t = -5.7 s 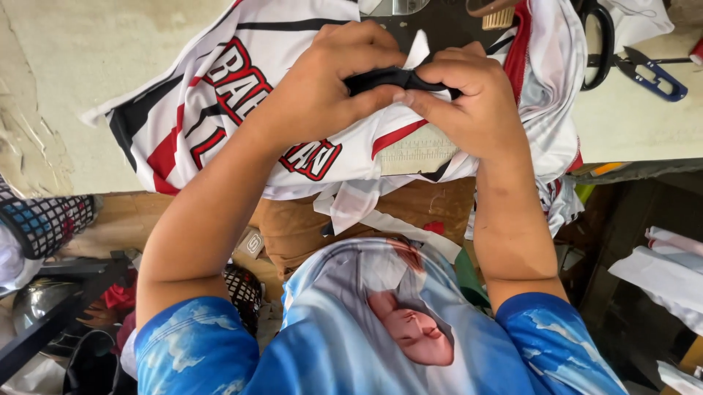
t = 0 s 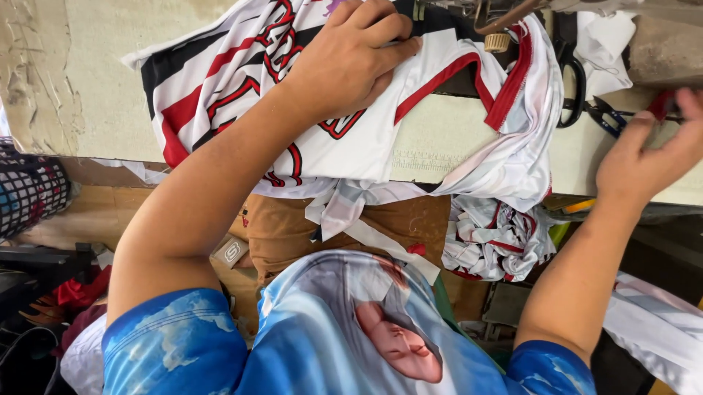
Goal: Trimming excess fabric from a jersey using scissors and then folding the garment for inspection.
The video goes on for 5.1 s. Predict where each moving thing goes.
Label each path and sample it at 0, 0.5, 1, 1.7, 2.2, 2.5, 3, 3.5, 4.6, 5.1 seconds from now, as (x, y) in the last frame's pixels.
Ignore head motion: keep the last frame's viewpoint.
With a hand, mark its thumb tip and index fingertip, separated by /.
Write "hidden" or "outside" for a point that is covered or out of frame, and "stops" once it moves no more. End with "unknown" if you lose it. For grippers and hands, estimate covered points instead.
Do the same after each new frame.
white jersey with red and black print: (330, 121) (322, 89) (329, 10) (310, 40) (315, 67) (314, 56) (312, 50) (311, 43) (306, 53) (313, 57)
left hand: (399, 61)/(417, 45) (357, 107)/(363, 46) unknown
right hand: (652, 116)/(682, 95) (436, 87)/(430, 65) (426, 71)/(419, 32) (419, 73)/(400, 54) (434, 74)/(411, 64) (433, 69)/(421, 68) (427, 73)/(427, 56) (427, 57)/(421, 42) (432, 42)/(419, 42) (422, 68)/(413, 70)

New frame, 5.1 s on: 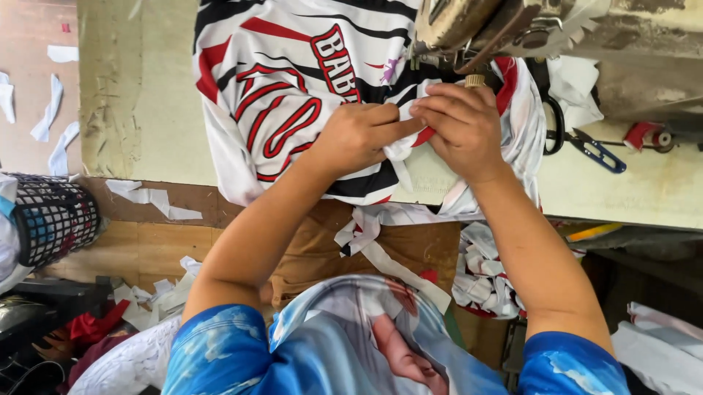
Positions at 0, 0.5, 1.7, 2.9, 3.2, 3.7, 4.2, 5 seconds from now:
white jersey with red and black print: (330, 104) (324, 112) (319, 106) (331, 109) (329, 104) (315, 101) (314, 94) (316, 103)
left hand: (407, 134)/(418, 127) (391, 104)/(386, 108) (387, 109)/(408, 99) (358, 179)/(345, 174) (320, 146)/(315, 137) (313, 153)/(320, 147) (304, 109)/(299, 104) (289, 118)/(298, 124)
right hand: (420, 112)/(412, 114) (420, 123)/(410, 121) (422, 135)/(412, 128) (420, 94)/(415, 93) (420, 96)/(416, 94) (424, 95)/(416, 92) (419, 93)/(417, 94) (417, 89)/(412, 83)

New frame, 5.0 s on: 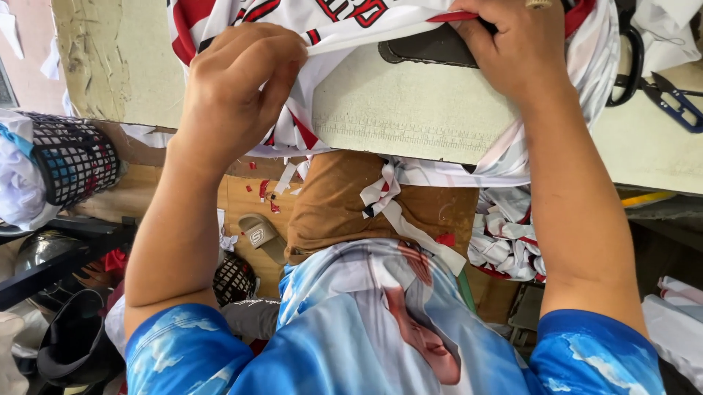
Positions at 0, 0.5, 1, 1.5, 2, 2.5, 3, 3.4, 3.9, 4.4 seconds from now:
white jersey with red and black print: (324, 27) (332, 32) (324, 26) (347, 65) (346, 72) (349, 79) (344, 77) (349, 78) (347, 62) (345, 54)
left hand: (286, 46)/(298, 54) (312, 59)/(281, 79) (297, 33)/(279, 31) (373, 147)/(389, 149) (396, 167)/(385, 146) (438, 51)/(458, 23) (427, 74)/(440, 29) (434, 82)/(449, 36) (431, 67)/(443, 24) (444, 62)/(452, 52)

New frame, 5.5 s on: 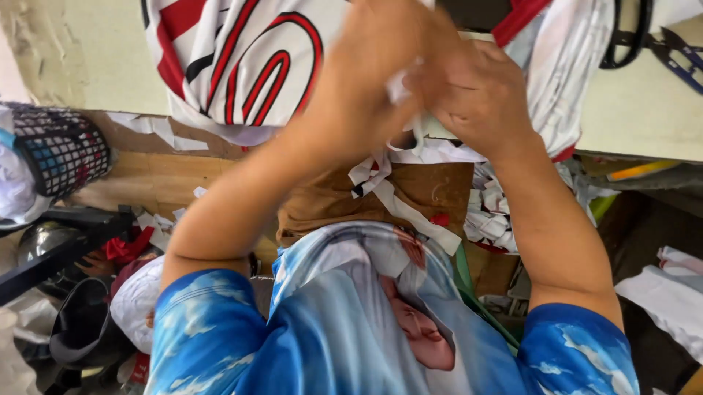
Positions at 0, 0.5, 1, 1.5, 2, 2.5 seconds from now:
white jersey with red and black print: (308, 55) (312, 43) (311, 23) (305, 11) (301, 17) (309, 25)
left hand: (445, 75)/(465, 76) (399, 45)/(424, 4) (403, 41)/(427, 1) (402, 15)/outside unknown
right hand: (414, 80)/(422, 87) (409, 83)/(410, 89) (413, 86)/(413, 82) (416, 57)/(413, 56) (419, 21)/(418, 20) (424, 6)/(419, 2)

